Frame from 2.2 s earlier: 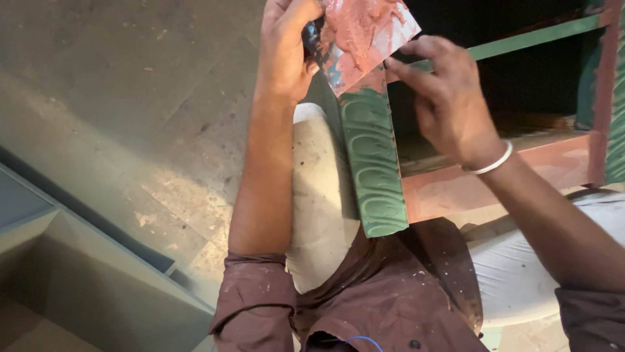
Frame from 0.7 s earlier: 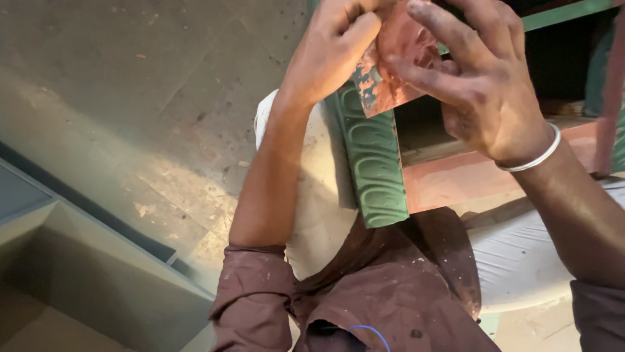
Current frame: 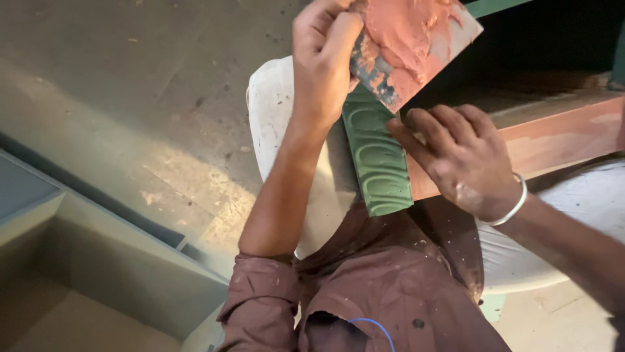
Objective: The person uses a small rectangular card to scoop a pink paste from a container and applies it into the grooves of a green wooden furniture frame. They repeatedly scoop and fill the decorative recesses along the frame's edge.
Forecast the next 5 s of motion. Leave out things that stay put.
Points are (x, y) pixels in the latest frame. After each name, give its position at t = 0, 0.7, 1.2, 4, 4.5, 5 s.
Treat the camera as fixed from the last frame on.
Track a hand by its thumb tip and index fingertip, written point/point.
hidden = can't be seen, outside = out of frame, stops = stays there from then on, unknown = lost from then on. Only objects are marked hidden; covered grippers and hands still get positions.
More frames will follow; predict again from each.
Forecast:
small rectangular metal putty card: (410, 44) (412, 69) (423, 60) hidden hidden (389, 57)
left hand: (355, 14)/(363, 22) (366, 35)/(370, 41) (371, 28)/(368, 52) unknown
right hand: (418, 148)/(396, 123) (507, 101)/(478, 87) (454, 144)/(446, 110) (389, 190)/(353, 181) (401, 205)/(365, 193) (425, 192)/(396, 172)

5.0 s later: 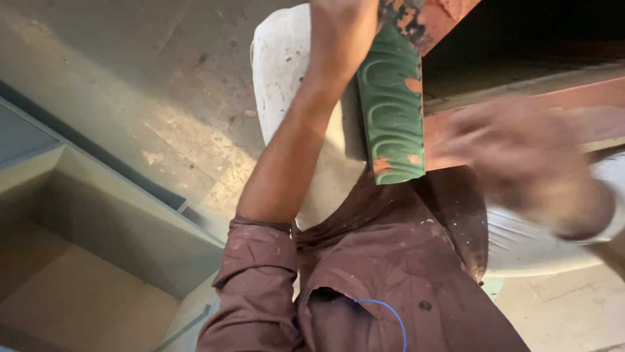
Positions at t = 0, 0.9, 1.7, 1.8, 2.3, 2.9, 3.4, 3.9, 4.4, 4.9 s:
small rectangular metal putty card: (428, 16) (487, 112) (497, 111) (497, 105) (509, 106) (540, 128) (548, 108) (527, 102) (539, 27) outside
left hand: outside (465, 53)/(502, 44) (482, 64)/(517, 62) (482, 63)/(519, 59) (488, 60)/(535, 50) (531, 85)/(587, 82) (529, 69)/(585, 60) (508, 61)/(557, 56) outside outside
right hand: (454, 174)/(425, 150) (522, 88)/(536, 23) (514, 151)/(484, 103) (511, 156)/(479, 121) (577, 184)/(607, 99) outside outside (599, 157)/outside (620, 84)/outside (563, 52)/outside

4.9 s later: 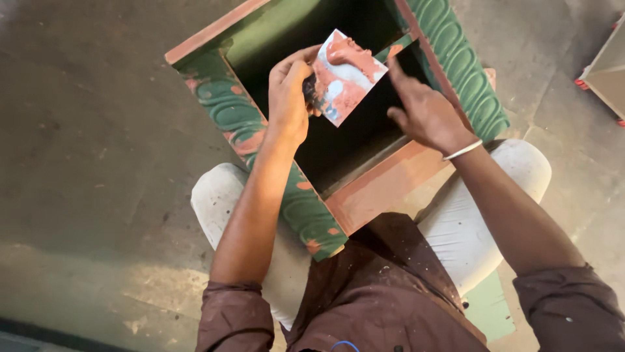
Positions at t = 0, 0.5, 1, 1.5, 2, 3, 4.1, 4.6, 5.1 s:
small rectangular metal putty card: (344, 77) (341, 79) (332, 76) (320, 61) (329, 115) (302, 65) (289, 54) (330, 106) (255, 79)
left hand: (307, 65)/(329, 47) (303, 69)/(326, 50) (295, 68)/(315, 49) (284, 67)/(299, 42) (310, 92)/(331, 86) (266, 57)/(280, 37) (251, 51)/(258, 31) (298, 82)/(319, 61) (244, 76)/(252, 52)
right hand: (391, 113)/(401, 49) (394, 97)/(411, 31) (388, 98)/(404, 35) (370, 121)/(377, 59) (373, 101)/(329, 73) (382, 104)/(400, 38) (324, 152)/(307, 101) (370, 96)/(346, 50) (340, 116)/(307, 73)

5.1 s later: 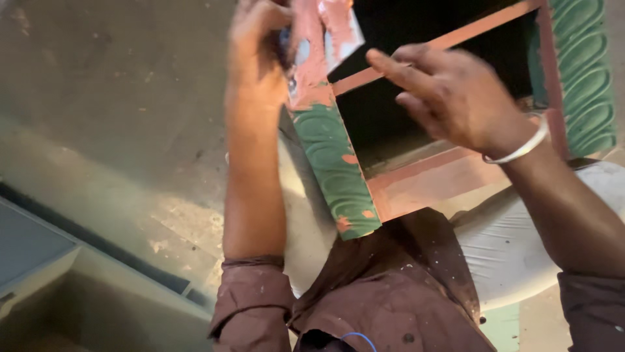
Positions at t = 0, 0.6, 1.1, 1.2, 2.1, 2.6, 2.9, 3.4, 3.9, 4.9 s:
small rectangular metal putty card: (320, 37) (311, 38) (325, 42) (327, 44) (342, 49) (370, 48) (404, 73) (444, 135) (456, 142) outside
left hand: (309, 32)/(325, 3) (272, 16)/(268, 16) (283, 17)/(276, 16) (286, 16)/(280, 17) (296, 21)/(299, 25) (333, 32)/(362, 5) (377, 48)/(406, 34) (430, 102)/(469, 100) (448, 107)/(479, 109) outside
right hand: (406, 100)/(384, 42) (355, 119)/(337, 67) (366, 116)/(340, 88) (366, 113)/(342, 83) (393, 108)/(371, 72) (516, 78)/(526, 16) (523, 86)/(536, 37) (516, 160)/(523, 104) (473, 166)/(467, 118) (559, 147)/(603, 129)

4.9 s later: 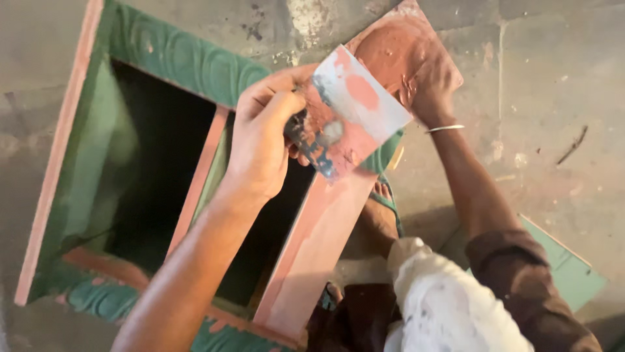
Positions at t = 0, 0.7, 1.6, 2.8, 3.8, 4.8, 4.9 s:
small rectangular metal putty card: (350, 111) (393, 106) hidden hidden (509, 101) (332, 145) (313, 136)
left hand: (298, 95)/(326, 74) (357, 83)/(381, 70) (368, 47)/(366, 12) (344, 56)/(357, 31) (415, 193)/(423, 169) (295, 148)/(311, 129) (284, 147)/(297, 127)
right hand: (429, 71)/(435, 31) (438, 125)/(438, 61) (381, 102)/(379, 99) (390, 115)/(387, 109) (528, 117)/(517, 112) (414, 127)/(380, 138) (402, 118)/(375, 126)

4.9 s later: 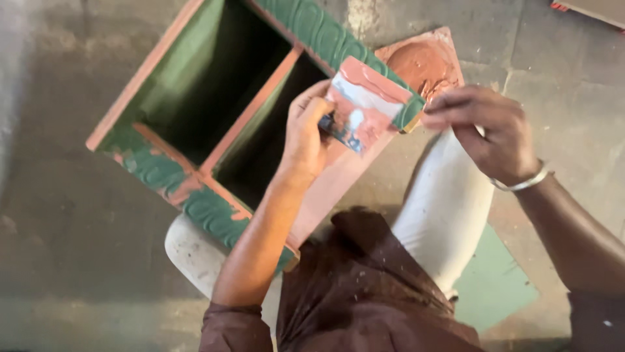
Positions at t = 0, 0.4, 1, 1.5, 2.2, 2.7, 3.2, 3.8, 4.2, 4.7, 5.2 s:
small rectangular metal putty card: (363, 106) (331, 126) (335, 143) (366, 181) (384, 168) (378, 168) (367, 173) (350, 106) (318, 93) (322, 99) (289, 60)
left hand: (334, 104)/(352, 92) (303, 129)/(319, 112) (306, 141)/(321, 131) (350, 166)/(376, 153) (361, 152)/(380, 141) (352, 156)/(373, 141) (346, 154)/(366, 144) (316, 101)/(338, 82) (287, 86)/(308, 69) (303, 87)/(327, 69) (258, 52)/(276, 34)
right hand: (447, 120)/(427, 118) (414, 115)/(395, 93) (419, 109)/(394, 88) (431, 158)/(399, 154) (435, 81)/(420, 61) (449, 76)/(423, 57) (424, 139)/(393, 143) (383, 31)/(369, 20) (383, 33)/(360, 21) (382, 85)/(347, 77) (350, 33)/(332, 21)

